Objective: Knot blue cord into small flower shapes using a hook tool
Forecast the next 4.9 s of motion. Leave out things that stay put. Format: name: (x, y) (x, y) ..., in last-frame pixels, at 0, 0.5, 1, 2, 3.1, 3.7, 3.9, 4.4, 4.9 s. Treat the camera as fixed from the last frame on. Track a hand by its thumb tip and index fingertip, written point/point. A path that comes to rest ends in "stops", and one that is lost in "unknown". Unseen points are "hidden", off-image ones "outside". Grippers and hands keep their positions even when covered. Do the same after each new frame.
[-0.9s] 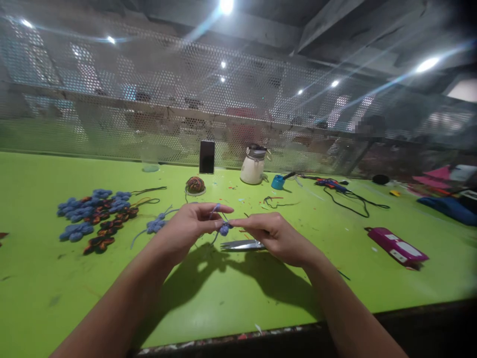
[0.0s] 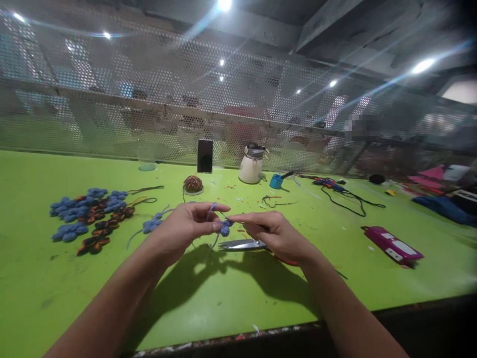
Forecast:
blue cord flower: (225, 229) (224, 232) (224, 234) (225, 229) (227, 235) (226, 238) (226, 239) (227, 222) (226, 219)
crochet hook: (237, 223) (233, 229) (232, 231) (236, 224) (236, 234) (235, 238) (235, 238) (243, 228) (240, 221)
left hand: (227, 226)/(230, 210) (229, 227)/(232, 215) (229, 229)/(232, 218) (227, 226)/(229, 212) (231, 231)/(234, 218) (232, 233)/(236, 224) (233, 233)/(235, 224) (225, 222)/(234, 213) (231, 215)/(228, 200)
right hand: (249, 229)/(230, 220) (252, 234)/(228, 227) (256, 238)/(228, 229) (253, 231)/(229, 221) (259, 238)/(231, 232) (257, 243)/(233, 234) (253, 243)/(233, 235) (240, 231)/(226, 224) (238, 226)/(226, 214)

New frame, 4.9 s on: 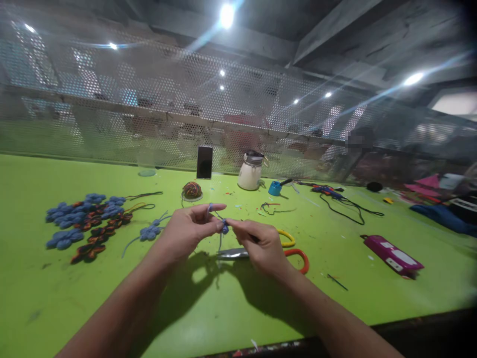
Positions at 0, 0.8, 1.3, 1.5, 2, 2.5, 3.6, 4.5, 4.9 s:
blue cord flower: (224, 227) (216, 239) (222, 230) (220, 233) (218, 233) (223, 230) (221, 231) (223, 229) (228, 224)
crochet hook: (238, 229) (232, 237) (236, 229) (235, 232) (234, 233) (236, 238) (250, 228) (237, 232) (239, 231)
left hand: (230, 223)/(227, 208) (219, 234)/(220, 228) (222, 226)/(228, 208) (225, 228)/(226, 207) (224, 230)/(223, 205) (222, 228)/(232, 211) (224, 227)/(225, 205) (225, 228)/(227, 213) (227, 224)/(225, 216)
right hand: (237, 234)/(225, 222) (236, 247)/(218, 234) (235, 236)/(223, 222) (234, 238)/(222, 224) (231, 237)/(220, 225) (228, 233)/(225, 227) (245, 231)/(236, 227) (237, 233)/(234, 231) (238, 226)/(234, 223)

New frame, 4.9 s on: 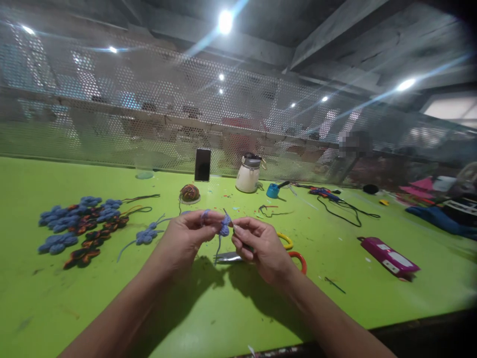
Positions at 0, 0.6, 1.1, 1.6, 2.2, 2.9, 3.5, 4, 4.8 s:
left hand: (224, 227)/(222, 218) (224, 232)/(214, 201) (228, 236)/(208, 195) (225, 236)/(207, 197) (225, 238)/(210, 200) (225, 237)/(209, 200) (225, 237)/(210, 200) (226, 236)/(209, 199) (217, 233)/(229, 198)
right hand: (235, 229)/(231, 226) (233, 233)/(223, 219) (235, 235)/(223, 221) (235, 235)/(227, 229) (232, 231)/(233, 238) (232, 232)/(233, 238) (232, 232)/(233, 238) (232, 232)/(233, 239) (228, 231)/(221, 219)

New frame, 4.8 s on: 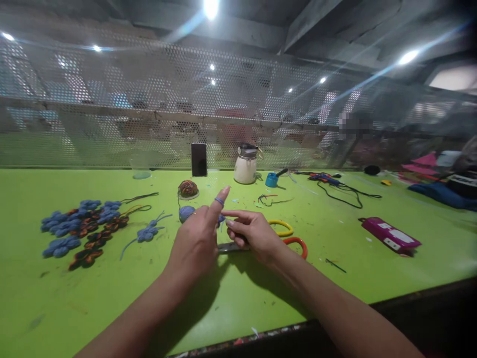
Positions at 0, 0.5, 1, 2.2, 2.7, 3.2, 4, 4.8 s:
blue cord flower: (221, 219) (224, 220) (222, 227) (220, 226) (220, 217) (216, 222) (217, 224) (217, 228)
crochet hook: (233, 229) (234, 219) (239, 221) (235, 225) (229, 226) (230, 222) (232, 220) (230, 224)
left hand: (214, 226)/(223, 190) (222, 221)/(204, 191) (219, 224)/(209, 194) (218, 222)/(216, 191) (221, 214)/(197, 184) (218, 218)/(193, 185) (217, 220)/(218, 201) (223, 222)/(218, 200)
right hand: (226, 222)/(218, 212) (231, 219)/(222, 205) (240, 226)/(225, 219) (237, 231)/(218, 222) (224, 221)/(219, 213) (239, 229)/(217, 216) (233, 229)/(218, 215) (226, 228)/(217, 218)

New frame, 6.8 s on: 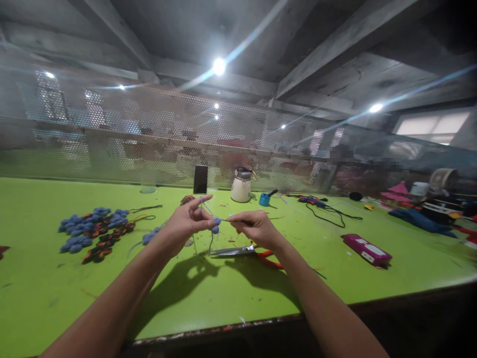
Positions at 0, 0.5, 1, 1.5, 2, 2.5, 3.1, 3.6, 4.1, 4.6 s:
crochet hook: (236, 221) (236, 222) (227, 230) (229, 232) (228, 224) (228, 225) stops
left hand: (218, 222)/(212, 197) (217, 222)/(215, 200) (217, 226)/(221, 209) (218, 224)/(219, 198) (218, 219)/(213, 200) (220, 219)/(210, 197) (220, 217)/(213, 202) (219, 224)/(204, 202) (216, 223)/(206, 201) (217, 224)/(204, 205)
right hand: (233, 224)/(226, 221) (232, 227)/(227, 224) (225, 226)/(219, 219) (222, 224)/(219, 221) (226, 220)/(223, 216) (226, 221)/(220, 211) (228, 227)/(215, 217) (222, 226)/(216, 216) (223, 225)/(218, 217) (222, 228)/(218, 226)

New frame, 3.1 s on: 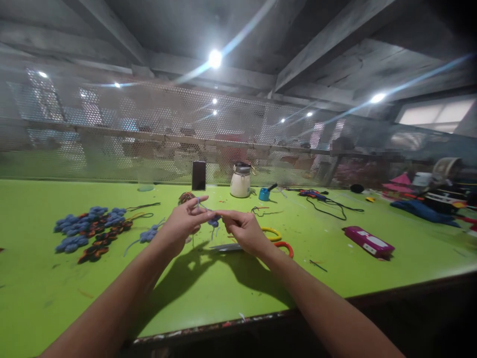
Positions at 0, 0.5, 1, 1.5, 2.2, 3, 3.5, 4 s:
left hand: (217, 212)/(210, 197) (217, 220)/(201, 198) (213, 218)/(203, 197) (214, 220)/(202, 201) (213, 218)/(200, 201) (211, 222)/(203, 203) stops
right hand: (226, 222)/(212, 213) (219, 222)/(214, 212) (220, 220)/(216, 213) (219, 223)/(216, 222) (222, 222)/(219, 221) (227, 223)/(221, 224) stops

